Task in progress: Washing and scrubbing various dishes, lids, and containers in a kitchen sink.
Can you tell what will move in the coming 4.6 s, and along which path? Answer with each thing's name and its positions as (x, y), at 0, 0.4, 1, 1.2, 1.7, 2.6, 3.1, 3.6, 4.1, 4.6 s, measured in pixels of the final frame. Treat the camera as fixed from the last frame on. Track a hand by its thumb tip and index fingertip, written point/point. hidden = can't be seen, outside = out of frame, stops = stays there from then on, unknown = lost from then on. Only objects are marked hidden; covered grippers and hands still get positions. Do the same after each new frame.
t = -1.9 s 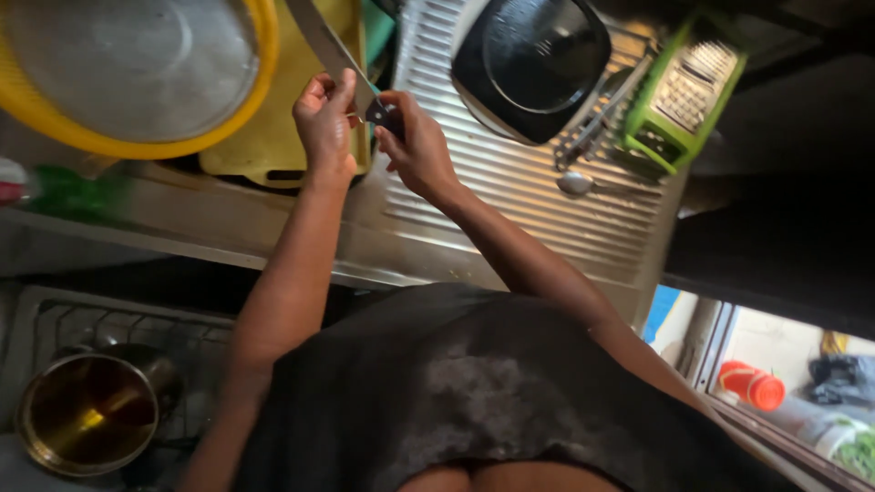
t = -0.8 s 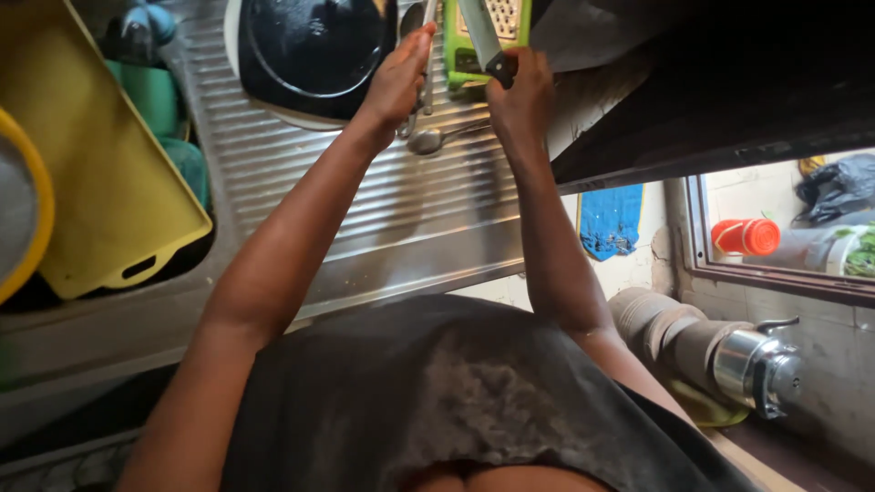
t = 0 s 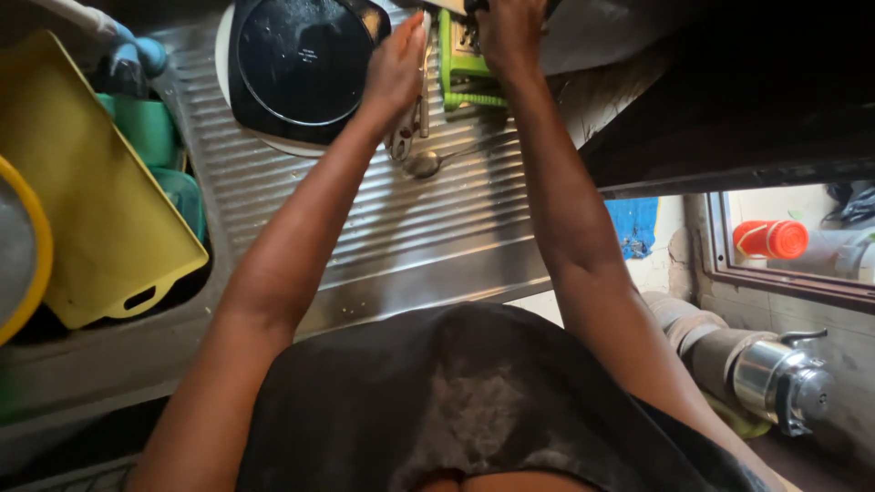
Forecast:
metal spoon: (437, 160) (437, 160) (437, 160) (431, 172) (445, 129) (369, 181) (266, 252) stops
yellow plastic tray: (89, 191) (89, 191) (89, 191) (89, 191) (89, 191) (89, 191) (119, 247) (83, 279) (55, 332) outside
yellow plastic colander: (20, 246) (20, 246) (20, 246) (20, 246) (20, 246) (20, 246) (20, 246) (20, 246) (20, 246) (32, 260)
left hand: (419, 29)/(419, 14) (380, 92)/(376, 75) (398, 170)/(381, 133) (391, 171)/(380, 132) (387, 170)/(376, 133) (283, 259)/(283, 239) (180, 311)/(139, 316) (172, 321)/(144, 328) (151, 332)/(145, 326) (143, 359)/(141, 352)

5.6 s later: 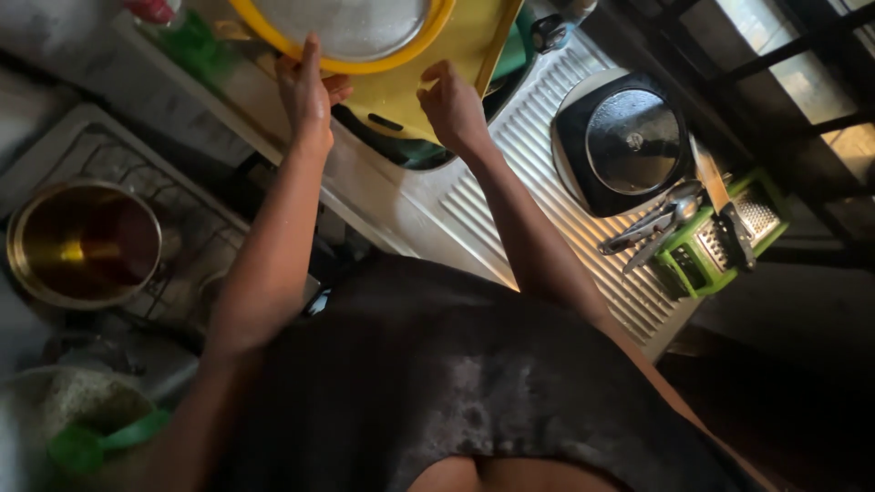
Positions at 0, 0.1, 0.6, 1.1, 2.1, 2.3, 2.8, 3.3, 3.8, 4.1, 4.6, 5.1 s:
yellow plastic tray: (431, 55) (431, 55) (431, 55) (431, 55) (431, 55) (431, 55) (431, 55) (431, 55) (431, 55) (431, 55) (431, 55) (476, 36)
yellow plastic colander: (342, 16) (340, 11) (379, 20) (393, 14) outside outside outside outside outside outside stops
round metal lid: (344, 16) (344, 16) (377, 15) (387, 21) outside outside (406, 28) outside outside stops
teal plastic cup: (511, 52) (511, 52) (511, 52) (511, 52) (511, 52) (511, 52) (511, 52) (511, 52) (511, 52) (511, 52) (511, 52) (535, 63)
left hand: (311, 42)/(305, 46) (316, 44)/(308, 39) (332, 104)/(293, 68) (342, 120)/(300, 53) (334, 106)/(272, 49) (337, 111)/(279, 61) (316, 87)/(245, 45) (294, 54)/(278, 50) (298, 30)/(289, 25) (337, 44)/(331, 37) (446, 91)/(447, 80) (476, 148)/(478, 124)
right hand: (423, 92)/(424, 88) (428, 82)/(439, 66) (428, 26)/(468, 3) (474, 11)/(443, 17) outside outside (431, 58)/(416, 53) (447, 40)/(429, 34) (401, 23)/outside (414, 46)/(426, 22) (489, 103)/(490, 91) (512, 90)/(542, 55)

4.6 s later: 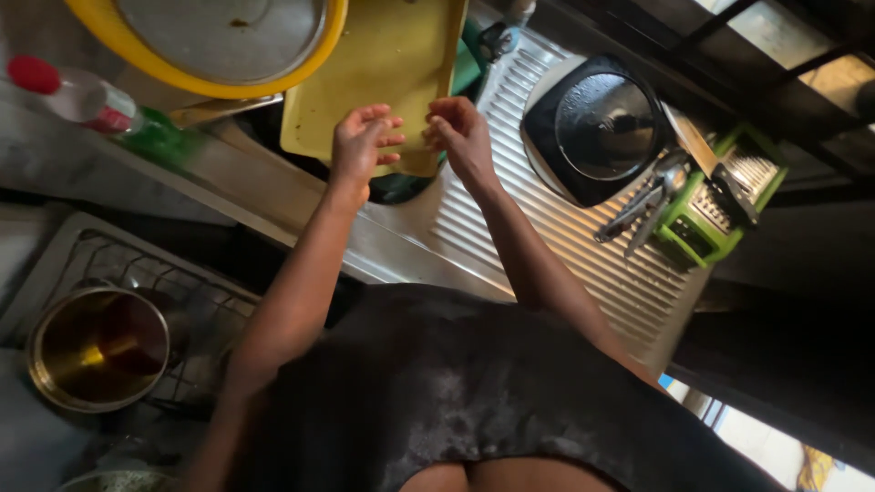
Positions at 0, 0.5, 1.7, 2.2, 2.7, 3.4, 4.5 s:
yellow plastic tray: (383, 68) (379, 75) (403, 37) (408, 48) stops
teal plastic cup: (465, 68) (468, 71) (449, 34) (302, 387) stops
brown scrubbing sponge: hidden hidden hidden outside outside outside (413, 134)
left hand: (386, 122)/(385, 109) (432, 165)/(427, 143) (405, 127)/(391, 130) outside outside outside (403, 98)/(404, 131)
right hand: (432, 120)/(430, 107) (452, 100)/(472, 59) (445, 95)/(452, 91) outside outside outside (420, 96)/(386, 119)

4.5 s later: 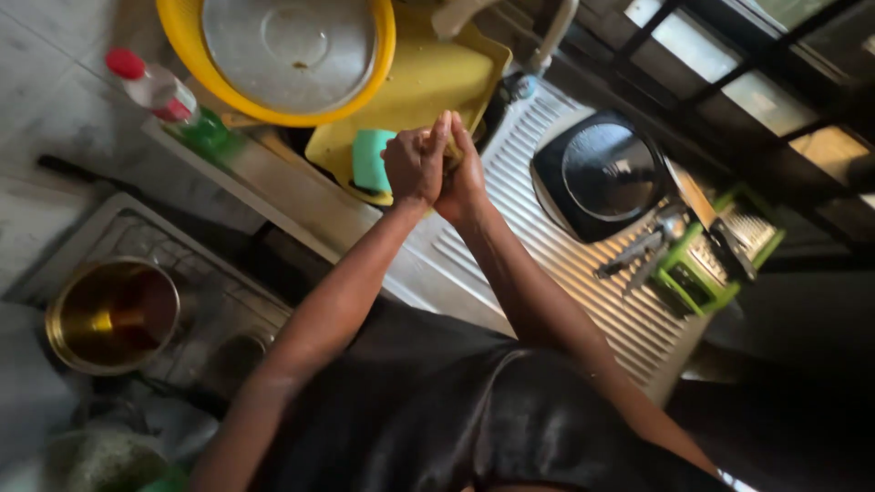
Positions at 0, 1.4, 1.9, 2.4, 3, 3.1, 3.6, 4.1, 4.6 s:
brown scrubbing sponge: (450, 148) (310, 221) (300, 228) (345, 196) (383, 188) (385, 184) (372, 179) (367, 205) (356, 205)
red-capped dish soap bottle: (171, 105) (171, 105) (250, 171) (366, 155) (414, 151) (416, 152) (428, 160) (335, 162) (218, 206)
left hand: (446, 117)/(441, 147) (264, 186)/(300, 205) (269, 201)/(296, 195) (313, 160)/(349, 162) (349, 142)/(389, 152) (351, 141)/(392, 150) (350, 129)/(372, 153) (353, 160)/(370, 172) (336, 183)/(352, 173)

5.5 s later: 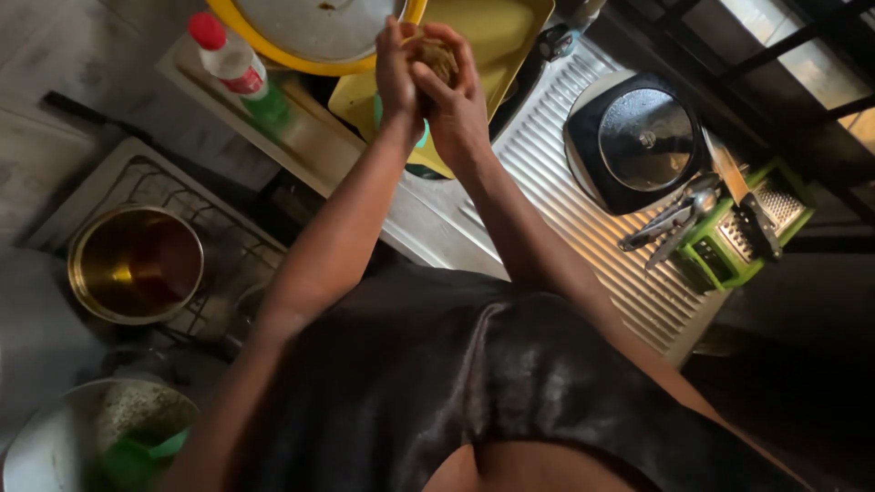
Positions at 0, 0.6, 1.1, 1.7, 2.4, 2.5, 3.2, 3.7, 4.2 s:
teal plastic cup: (403, 126) (403, 126) (403, 126) (403, 126) (403, 126) (403, 126) (403, 126) (403, 126) (391, 87)
brown scrubbing sponge: (433, 63) (408, 64) (434, 52) (461, 75) (457, 46) (456, 43) (448, 43) (441, 60) (396, 3)
dark tap handle: (555, 42) (555, 42) (555, 42) (555, 42) (540, 39) (538, 41) (540, 45) (527, 16) (527, 16)
left hand: (392, 26)/(419, 28) (392, 44)/(407, 41) outside/(422, 9) (455, 50)/(469, 35) (441, 5)/(453, 12) (437, 4)/(453, 7) (458, 17)/(456, 23) (461, 28)/(441, 22) (412, 113)/(366, 58)
right hand: (419, 64)/(423, 32) (406, 45)/(403, 28) (433, 39)/(432, 14) (475, 19)/(480, 25) (554, 50)/(515, 43) (552, 52)/(516, 49) (549, 65)/(527, 71) (466, 41)/(442, 27) (373, 0)/(369, 4)

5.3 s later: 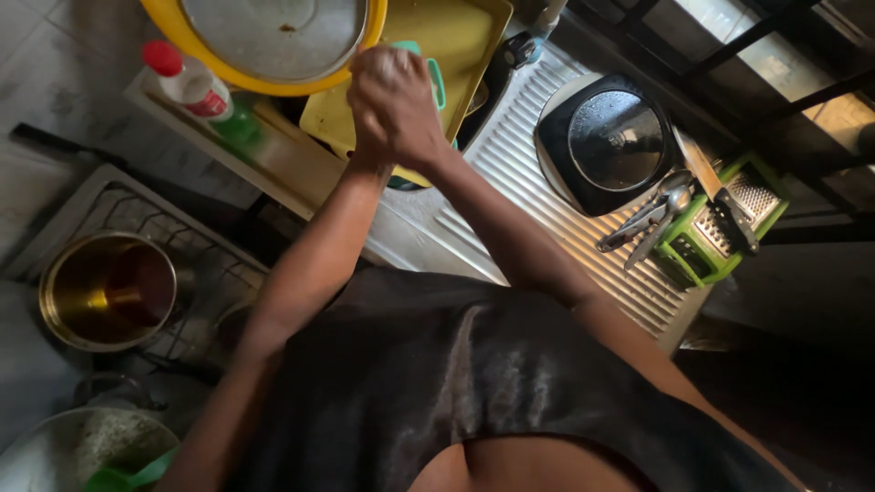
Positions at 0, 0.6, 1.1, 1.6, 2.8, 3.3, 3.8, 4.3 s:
teal plastic cup: (413, 74) (388, 66) (374, 67) (377, 101) (377, 61) (366, 70) (374, 80) (409, 82)
brown scrubbing sponge: (383, 82) (399, 96) (386, 91) (399, 93) (424, 70) (395, 70) (406, 84) (441, 123)
left hand: (358, 73)/(371, 60) (354, 53)/(385, 42) (358, 58)/(392, 53) (371, 70)/(394, 68) (367, 45)/(381, 44) (369, 59)/(394, 58) (390, 79)/(391, 75) (397, 75)/(393, 57)
right hand: (355, 99)/(356, 76) (397, 93)/(390, 73) (386, 90)/(389, 53) (389, 83)/(394, 70) (419, 58)/(424, 41) (380, 67)/(383, 60) (404, 62)/(401, 55) (436, 80)/(414, 86)

